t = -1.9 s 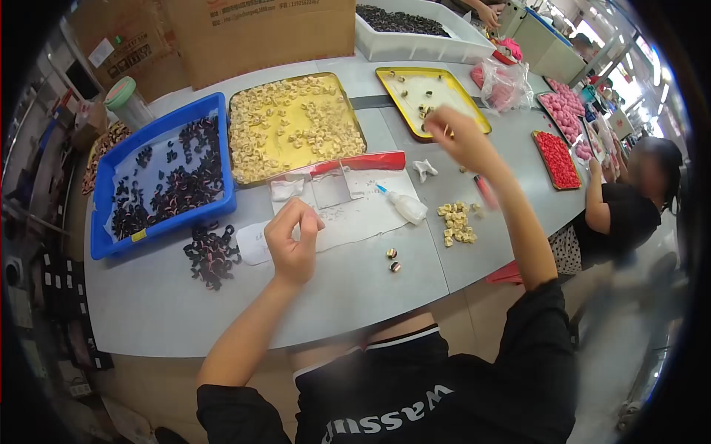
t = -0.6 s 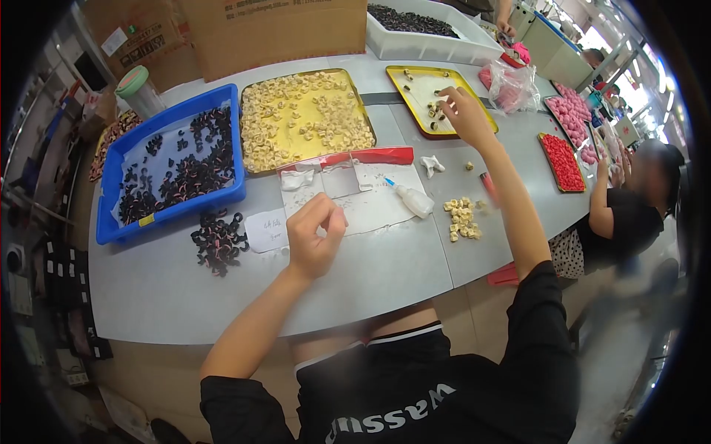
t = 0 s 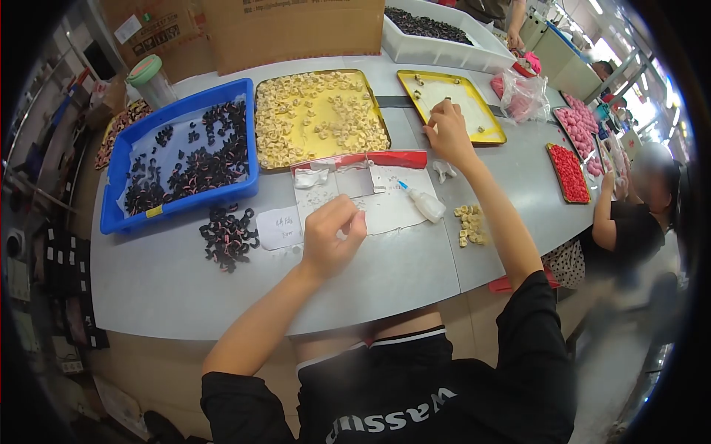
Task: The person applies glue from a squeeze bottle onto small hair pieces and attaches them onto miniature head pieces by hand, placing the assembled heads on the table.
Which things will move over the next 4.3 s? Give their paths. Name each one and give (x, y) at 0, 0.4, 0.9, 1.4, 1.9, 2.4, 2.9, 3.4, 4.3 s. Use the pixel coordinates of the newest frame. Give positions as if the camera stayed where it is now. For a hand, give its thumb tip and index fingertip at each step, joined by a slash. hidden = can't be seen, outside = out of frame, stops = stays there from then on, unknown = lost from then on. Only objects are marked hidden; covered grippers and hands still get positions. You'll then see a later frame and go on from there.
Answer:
yellow tray with white liner: (452, 105) (433, 106) (424, 106) stops
left hand: (358, 215)/(355, 227) (362, 216)/(357, 227) (367, 224)/(359, 230) (367, 220)/(359, 229) (370, 221)/(362, 232) (370, 224)/(361, 232) (369, 216)/(359, 227) (361, 212)/(352, 222) (332, 208)/(331, 217)
right hand: (428, 129)/(432, 129) (400, 129)/(407, 129) (397, 132)/(402, 128) (440, 373)/(434, 363) (455, 396)/(442, 389) (452, 405)/(445, 394) (451, 399)/(444, 380) (442, 377)/(433, 367) unknown

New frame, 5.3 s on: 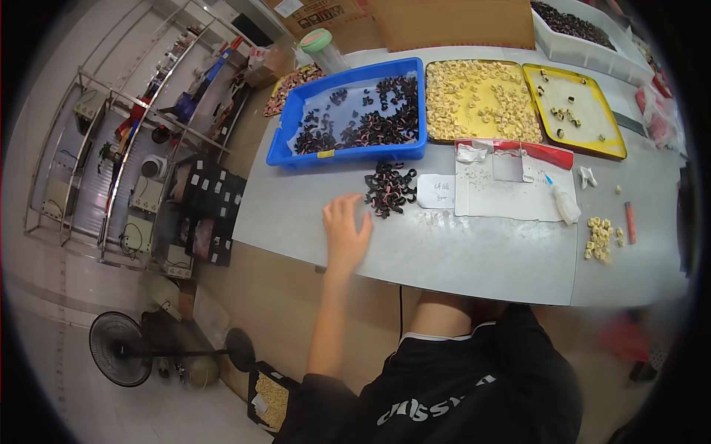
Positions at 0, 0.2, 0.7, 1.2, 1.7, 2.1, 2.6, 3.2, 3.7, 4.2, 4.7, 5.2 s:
small black hair piece: hidden hidden hidden hidden hidden hidden hidden hidden hidden (357, 217) (360, 204) (354, 191)
left hand: (366, 216)/(360, 198) (367, 216)/(361, 197) (367, 216)/(369, 199) (366, 216)/(362, 195) (361, 215)/(352, 193) (337, 219)/(326, 202) (337, 223)/(332, 210) (341, 218)/(333, 206) (359, 218)/(357, 205) (362, 223)/(359, 212) (362, 209)/(360, 202) (353, 197)/(353, 189)

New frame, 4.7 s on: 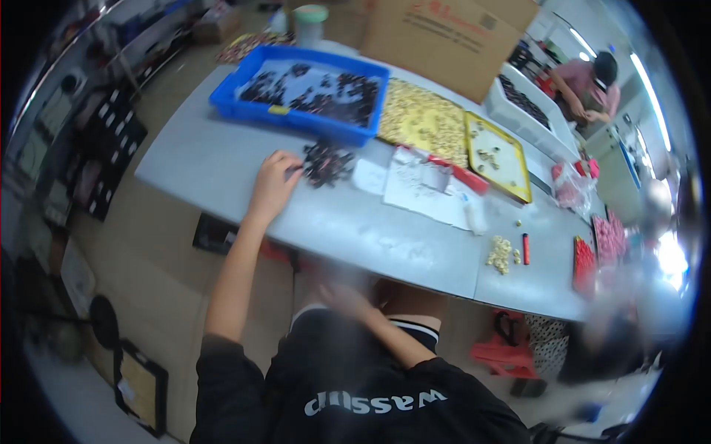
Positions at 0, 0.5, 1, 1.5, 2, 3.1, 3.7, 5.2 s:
glue bottle with blue nozzle: (475, 216) (475, 216) (475, 216) (474, 216) (500, 172) (475, 187) stops
small black hair piece: (298, 168) (304, 151) hidden hidden hidden (445, 201) stops
left hand: (298, 173)/(298, 166) (301, 155)/(304, 148) (440, 196)/(447, 193) (441, 197)/(448, 191) (443, 203)/(451, 195) (441, 213)/(443, 180) stops
right hand: (321, 291)/(323, 288) (486, 259)/(486, 260) (500, 214)/(508, 207) (472, 223)/(485, 214) (505, 176)/(499, 165) (485, 171)/(473, 176) stops

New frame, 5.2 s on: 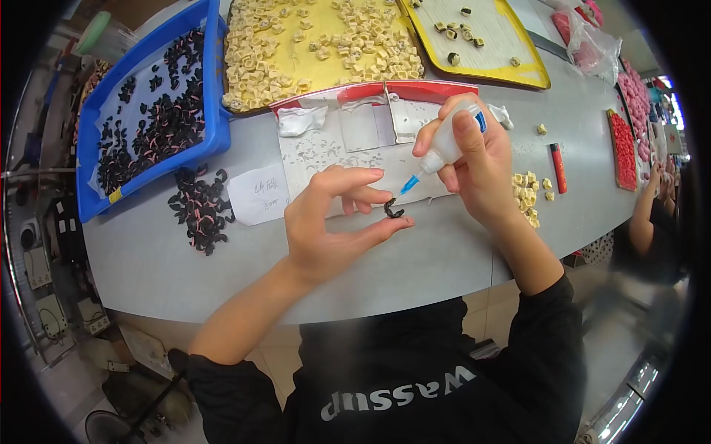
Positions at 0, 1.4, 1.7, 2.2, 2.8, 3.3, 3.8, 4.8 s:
glue bottle with blue nozzle: (448, 141) (492, 112) (548, 116) (466, 169) stops
small black hair piece: (392, 210) (389, 207) (382, 199) (386, 202) (384, 197) (375, 187) (379, 199) (390, 215)
cream miniature head piece: (541, 129) (541, 129) (541, 129) (541, 129) (530, 103) (414, 155) (402, 168) (397, 207)
left hand: (399, 225)/(371, 173) (394, 218)/(368, 175) (387, 209)/(358, 167) (391, 212)/(367, 171) (393, 207)/(369, 174) (385, 195)/(359, 166) (386, 207)/(359, 179) (388, 222)/(364, 196)
right hand: (459, 109)/(442, 118) (531, 90)/(495, 86) (549, 122)/(561, 105) (517, 180)/(529, 163) (544, 118)/(541, 105) (426, 173)/(424, 150) (417, 183)/(409, 161) (406, 219)/(409, 190)

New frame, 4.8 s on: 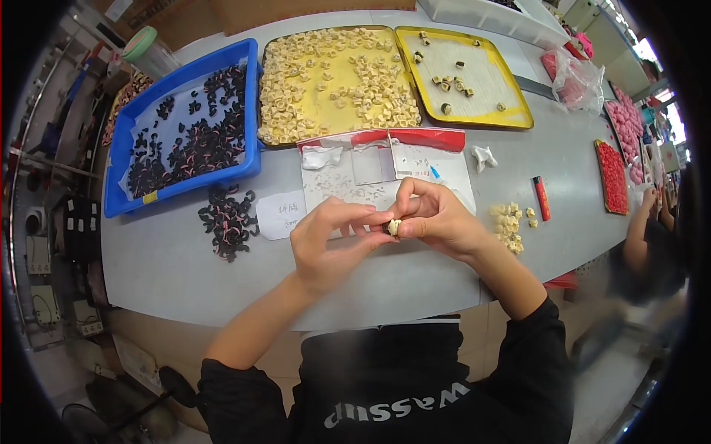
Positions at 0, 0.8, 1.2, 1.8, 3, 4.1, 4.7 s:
small black hair piece: (388, 228) (397, 262) (392, 273) (398, 280) (391, 246) (388, 233) (389, 238)
cream miniature head piece: (394, 226) (399, 266) (396, 276) (400, 282) (394, 249) (393, 234) (395, 239)
left hand: (386, 236)/(369, 211) (399, 271)/(395, 247) (403, 289)/(392, 259) (390, 301)/(381, 288) (398, 259)/(391, 229) (383, 236)/(396, 222) (382, 248)/(399, 225)
right hand: (400, 231)/(403, 211) (405, 269)/(409, 220) (404, 280)/(407, 229) (408, 287)/(412, 232) (400, 235)/(397, 216) (396, 247)/(388, 221) (398, 250)/(388, 225)

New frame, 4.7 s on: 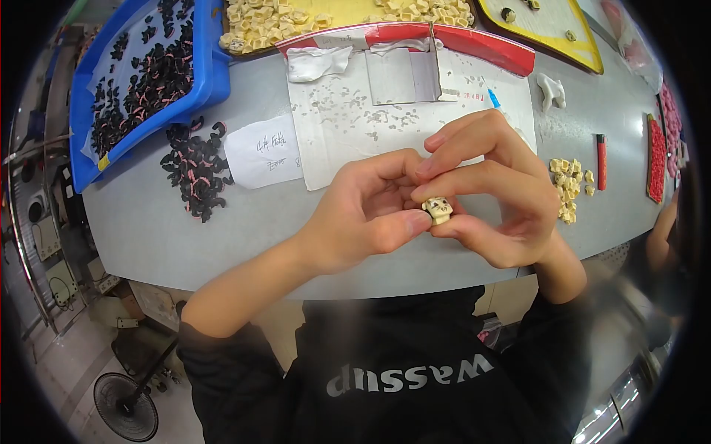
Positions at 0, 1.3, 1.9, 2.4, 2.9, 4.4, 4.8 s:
glue bottle with blue nozzle: (501, 114) (501, 114) (501, 114) (501, 114) (501, 114) (501, 114) (536, 177)
small black hair piece: (429, 210) (426, 216) (548, 172) (392, 284) (411, 281) (410, 312) (410, 312)
cream miniature head piece: (438, 210) (435, 217) (558, 179) (396, 286) (412, 283) (412, 315) (412, 315)
left hand: (416, 225)/(445, 184) (423, 229)/(442, 187) (403, 273)/(399, 222) unknown
right hand: (443, 235)/(431, 190) (435, 235)/(430, 200) (492, 152)/(518, 120) (409, 241)/(409, 232) (415, 241)/(414, 225) (504, 158)/(531, 120) (507, 172)/(528, 124)

